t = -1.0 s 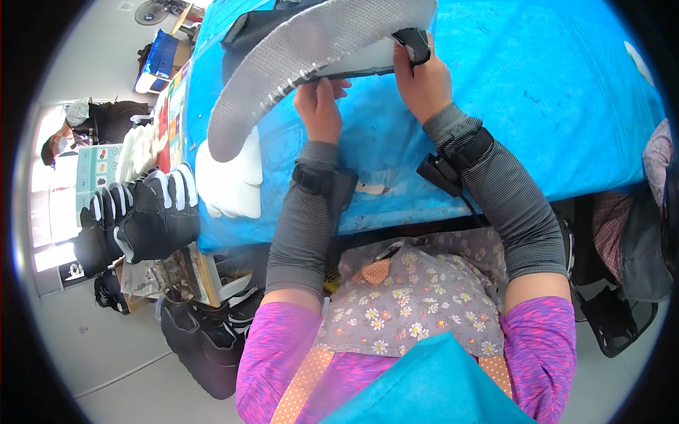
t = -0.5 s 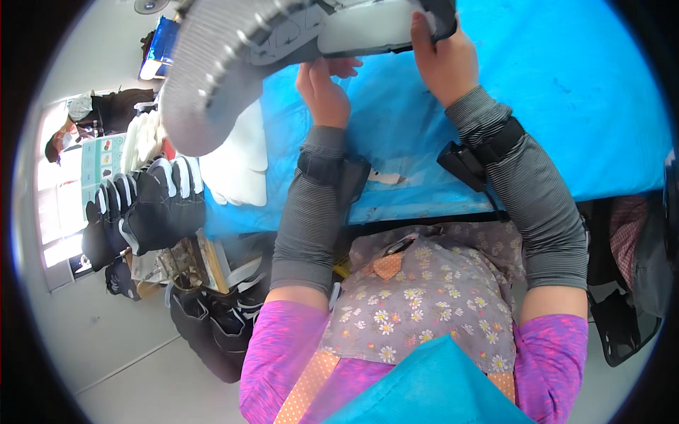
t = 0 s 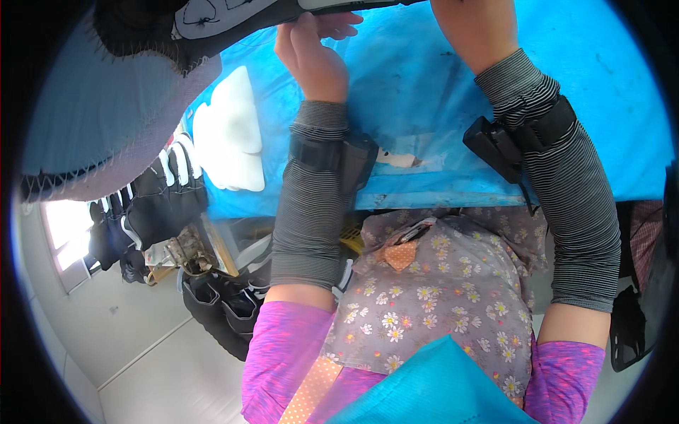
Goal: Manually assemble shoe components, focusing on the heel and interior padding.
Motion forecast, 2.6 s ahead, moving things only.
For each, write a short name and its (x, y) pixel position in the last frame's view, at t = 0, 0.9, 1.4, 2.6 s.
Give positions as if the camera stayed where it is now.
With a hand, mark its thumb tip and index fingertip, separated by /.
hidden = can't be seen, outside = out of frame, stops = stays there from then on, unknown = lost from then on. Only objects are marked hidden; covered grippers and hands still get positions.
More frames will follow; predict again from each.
black shoe upper with gray insole: (180, 53) outside outside outside
left hand: (299, 15)/(323, 9) (315, 13)/(345, 22) (335, 3)/(346, 11) outside/(372, 21)

